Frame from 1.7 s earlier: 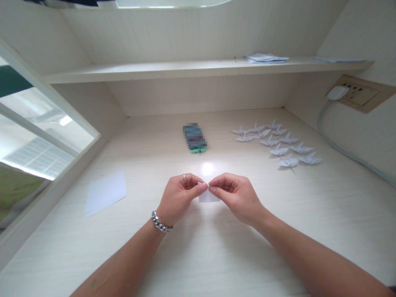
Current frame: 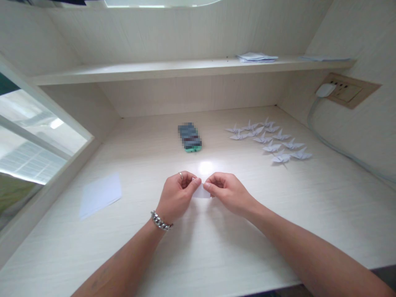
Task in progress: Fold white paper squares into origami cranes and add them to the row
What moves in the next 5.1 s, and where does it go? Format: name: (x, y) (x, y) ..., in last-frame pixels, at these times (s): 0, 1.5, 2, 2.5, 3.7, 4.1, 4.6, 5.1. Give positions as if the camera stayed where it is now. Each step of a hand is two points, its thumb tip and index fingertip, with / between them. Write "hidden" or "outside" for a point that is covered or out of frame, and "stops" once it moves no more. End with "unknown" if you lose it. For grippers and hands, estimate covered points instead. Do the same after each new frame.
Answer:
folded white origami paper: (202, 191) (205, 197) (194, 185) (205, 194) (196, 178) (201, 182) (203, 187) (203, 191)
left hand: (203, 179)/(200, 185) (208, 184)/(203, 190) (196, 175)/(192, 179) (206, 185)/(204, 192) (202, 179)/(199, 181) (207, 184)/(204, 182) (207, 185)/(205, 182) (206, 187)/(205, 185)
right hand: (206, 185)/(208, 192) (208, 187)/(210, 194) (213, 188)/(212, 192) (207, 184)/(208, 189) (205, 184)/(205, 189) (206, 179)/(209, 183) (207, 183)/(207, 182) (209, 183)/(209, 180)

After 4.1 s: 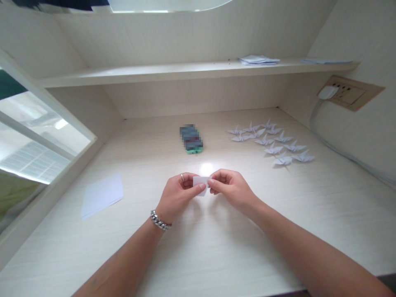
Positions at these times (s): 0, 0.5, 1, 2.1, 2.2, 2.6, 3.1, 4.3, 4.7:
folded white origami paper: (201, 183) (203, 189) (204, 192) (205, 192) (206, 191) (207, 195) (206, 198) (207, 197) (203, 194)
left hand: (207, 185)/(204, 184) (207, 186)/(205, 183) (206, 188)/(205, 187) (206, 190)/(206, 191) (206, 191)/(206, 191) (209, 193)/(210, 195) (209, 194)/(210, 194) (210, 193)/(212, 192) (202, 188)/(206, 179)
right hand: (207, 181)/(209, 184) (207, 184)/(208, 184) (209, 185)/(209, 182) (213, 186)/(209, 182) (213, 184)/(208, 183) (209, 185)/(208, 191) stops

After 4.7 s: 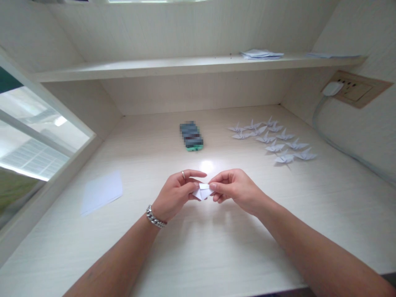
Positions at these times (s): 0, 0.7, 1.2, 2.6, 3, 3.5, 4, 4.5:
folded white origami paper: (203, 192) (204, 188) (203, 184) (202, 184) (205, 188) (202, 180) stops
left hand: (202, 186)/(206, 177) (206, 181)/(204, 176) (210, 189)/(204, 177) (206, 184)/(198, 173) (207, 182)/(206, 182) (204, 179)/(202, 180) stops

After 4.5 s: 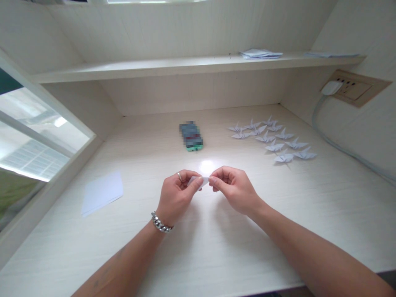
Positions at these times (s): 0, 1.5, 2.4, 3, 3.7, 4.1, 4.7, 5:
folded white origami paper: (203, 181) (197, 188) (198, 185) (201, 183) (212, 190) (210, 193) (214, 182) (210, 181)
left hand: (205, 180)/(202, 181) (207, 187)/(207, 191) (202, 183)/(201, 188) (207, 181)/(205, 185) (205, 189)/(206, 197) (208, 186)/(209, 192) (207, 187)/(208, 181) (210, 189)/(213, 181)
right hand: (209, 179)/(210, 184) (213, 189)/(212, 195) (212, 187)/(209, 190) (208, 180)/(209, 184) (218, 176)/(219, 180) (216, 182)/(215, 188) (220, 171)/(221, 175) (215, 170)/(215, 176)

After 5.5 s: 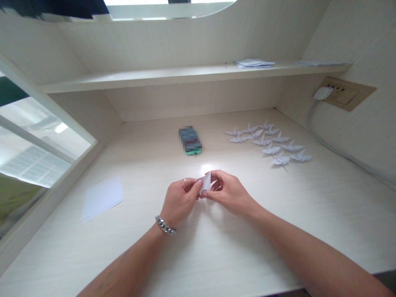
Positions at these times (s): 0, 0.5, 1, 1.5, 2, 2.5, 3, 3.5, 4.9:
left hand: (203, 181)/(205, 191) (204, 181)/(205, 188) (206, 183)/(205, 190) (208, 184)/(208, 189) (203, 181)/(204, 180) (204, 183)/(204, 181) (200, 184)/(198, 181) (208, 191)/(206, 179) (198, 178)/(204, 179)
right hand: (203, 193)/(203, 180) (210, 177)/(205, 182) (207, 178)/(208, 183) (210, 177)/(211, 183) (208, 181)/(207, 185) (207, 183)/(205, 185) (208, 179)/(206, 177) (208, 179)/(207, 180) (207, 182)/(207, 183)

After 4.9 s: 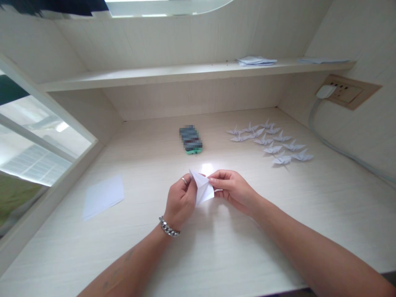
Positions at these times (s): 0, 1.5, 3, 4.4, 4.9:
folded white origami paper: (202, 188) (197, 179) (203, 189) (205, 194) (208, 200)
left hand: (198, 177)/(205, 178) (201, 178)/(200, 171) (206, 184)/(208, 178) (208, 190)/(211, 186) (207, 196)/(212, 195)
right hand: (208, 181)/(208, 182) (206, 186)/(203, 180) stops

